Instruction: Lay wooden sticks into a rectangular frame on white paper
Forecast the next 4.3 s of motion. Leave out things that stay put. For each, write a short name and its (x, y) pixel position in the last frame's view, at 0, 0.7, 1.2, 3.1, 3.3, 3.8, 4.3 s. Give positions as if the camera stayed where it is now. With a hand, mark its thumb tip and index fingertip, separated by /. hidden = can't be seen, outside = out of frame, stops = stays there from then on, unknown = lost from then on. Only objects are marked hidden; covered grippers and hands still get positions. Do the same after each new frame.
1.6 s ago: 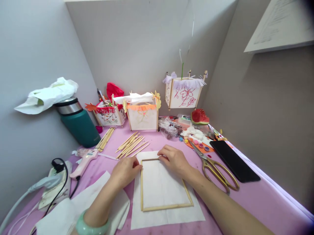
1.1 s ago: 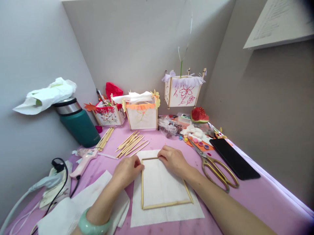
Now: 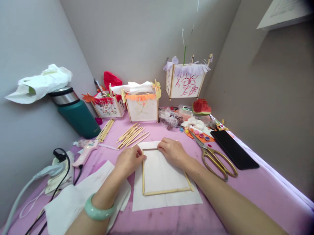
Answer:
right hand: (160, 147)/(159, 150) (160, 148)/(159, 150) (165, 143)/(162, 142) (183, 150)/(184, 153) (181, 152)/(183, 155) (180, 153)/(180, 156) (179, 154)/(179, 157)

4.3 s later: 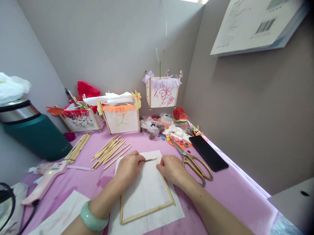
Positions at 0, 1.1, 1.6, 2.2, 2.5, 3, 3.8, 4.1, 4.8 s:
left hand: (142, 161)/(146, 161) (142, 161)/(147, 161) (142, 158)/(145, 155) (150, 199)/(156, 199) (151, 209)/(157, 209) (151, 208)/(157, 214) (152, 209)/(157, 215) (152, 208)/(157, 216) (131, 208)/(139, 204)
right hand: (161, 165)/(161, 168) (162, 164)/(162, 167) (163, 165)/(164, 170) (173, 182)/(175, 188) (170, 183)/(174, 187) (169, 184)/(171, 190) (170, 183)/(170, 189) (169, 183)/(170, 189) (170, 182)/(175, 194)

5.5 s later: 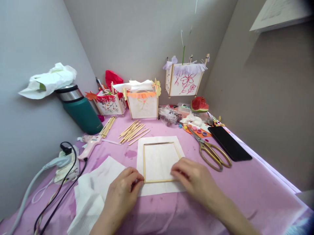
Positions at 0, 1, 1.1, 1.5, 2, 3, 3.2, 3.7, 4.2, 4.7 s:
left hand: (140, 180)/(143, 183) (141, 181)/(143, 185) (141, 181)/(143, 185) (143, 182)/(142, 184) (144, 182)/(142, 184) (140, 142)/(143, 143) (140, 144)/(143, 145) (142, 143)/(144, 145) (142, 143)/(143, 144) (136, 135)/(136, 138)
right hand: (176, 170)/(175, 174) (153, 181)/(153, 183) (153, 181)/(153, 182) (193, 165)/(191, 170) (193, 173)/(191, 178) (176, 140)/(173, 141) (176, 140)/(173, 142) (178, 140)/(175, 142) (178, 140)/(176, 142) (181, 134)/(178, 135)

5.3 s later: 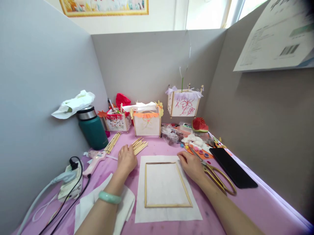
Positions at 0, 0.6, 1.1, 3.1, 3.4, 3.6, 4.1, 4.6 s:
creased white cloth: (98, 208) (98, 208) (98, 208) (98, 208) (103, 218) (107, 206) (105, 209) (108, 203)

